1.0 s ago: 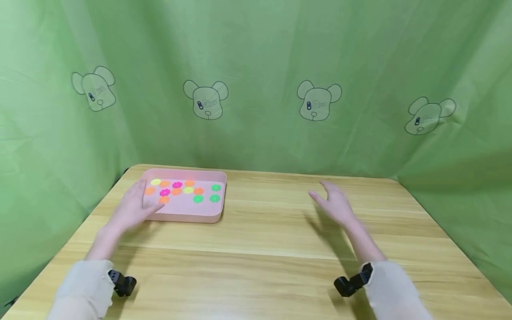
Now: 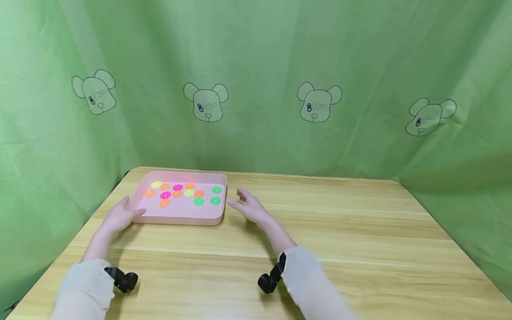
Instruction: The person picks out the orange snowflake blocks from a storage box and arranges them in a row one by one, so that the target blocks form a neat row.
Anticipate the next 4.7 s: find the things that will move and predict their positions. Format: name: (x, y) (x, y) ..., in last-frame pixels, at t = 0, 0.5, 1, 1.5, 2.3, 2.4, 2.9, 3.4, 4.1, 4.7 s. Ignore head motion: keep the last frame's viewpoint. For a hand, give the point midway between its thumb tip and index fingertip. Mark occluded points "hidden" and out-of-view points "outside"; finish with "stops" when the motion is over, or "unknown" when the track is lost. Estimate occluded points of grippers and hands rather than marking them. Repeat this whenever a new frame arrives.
pink plastic tray: (178, 197) (178, 198) (181, 199) (192, 201) (210, 206) (213, 206) (230, 211) (248, 217) (270, 227) (276, 235)
right hand: (246, 193) (230, 201) (235, 203) (246, 205) (264, 210) (268, 211) (286, 217) (306, 224) (330, 235) (338, 244)

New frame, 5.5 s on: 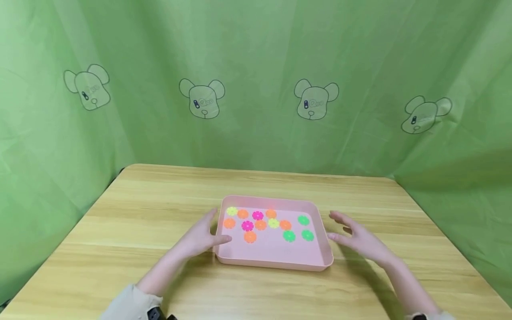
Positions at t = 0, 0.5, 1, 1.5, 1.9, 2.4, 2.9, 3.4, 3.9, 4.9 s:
orange snowflake block: (243, 213) (243, 213) (243, 213) (243, 213) (243, 213) (243, 213) (243, 215) (243, 215) (244, 214) (270, 202)
left hand: (237, 221) (239, 225) (239, 231) stops
right hand: (341, 221) (313, 197) (281, 201) (261, 204) (254, 209) (254, 211) (253, 214) (254, 216) (253, 215) (283, 200)

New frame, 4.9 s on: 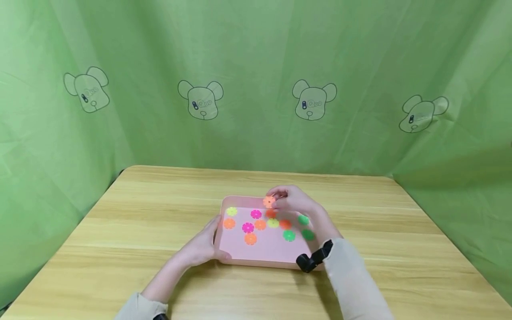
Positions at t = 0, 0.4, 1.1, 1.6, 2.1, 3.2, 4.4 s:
orange snowflake block: (269, 202) (296, 194) (338, 217) (337, 228) stops
right hand: (282, 200) (308, 193) (350, 214) (348, 224) (346, 225) (347, 206) (262, 200)

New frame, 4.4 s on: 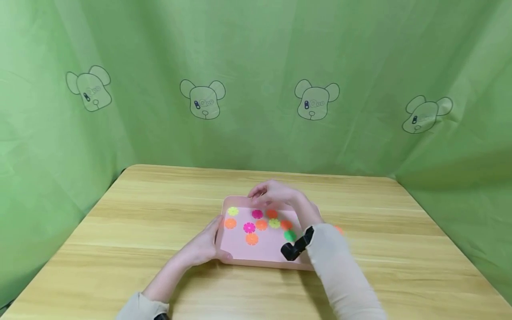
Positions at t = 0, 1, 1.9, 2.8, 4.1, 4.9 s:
orange snowflake block: (230, 224) (230, 224) (232, 223) (241, 216) (305, 204) (347, 219)
right hand: (264, 200) (244, 221) (247, 221) (256, 213) (319, 200) (360, 216)

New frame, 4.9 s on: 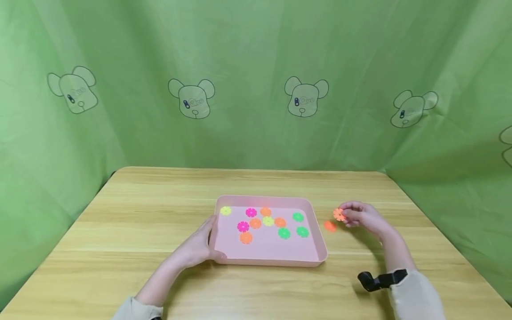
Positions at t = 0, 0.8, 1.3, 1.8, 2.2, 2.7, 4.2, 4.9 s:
orange snowflake block: (339, 214) (344, 226) stops
right hand: (352, 211) (355, 220) (353, 221) (353, 221) (353, 220) (354, 216) (279, 201) (268, 220)

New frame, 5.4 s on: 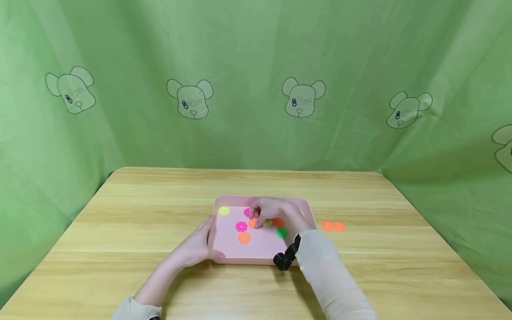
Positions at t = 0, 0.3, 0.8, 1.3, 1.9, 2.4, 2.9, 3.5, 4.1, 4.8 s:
orange snowflake block: (253, 223) (253, 222) (254, 222) (256, 219) (266, 211) (283, 203) (313, 203) (347, 214) (354, 224) (352, 226)
right hand: (268, 222) (269, 221) (269, 218) (270, 214) (281, 207) (297, 199) (329, 200) (359, 211) (365, 219) (361, 222)

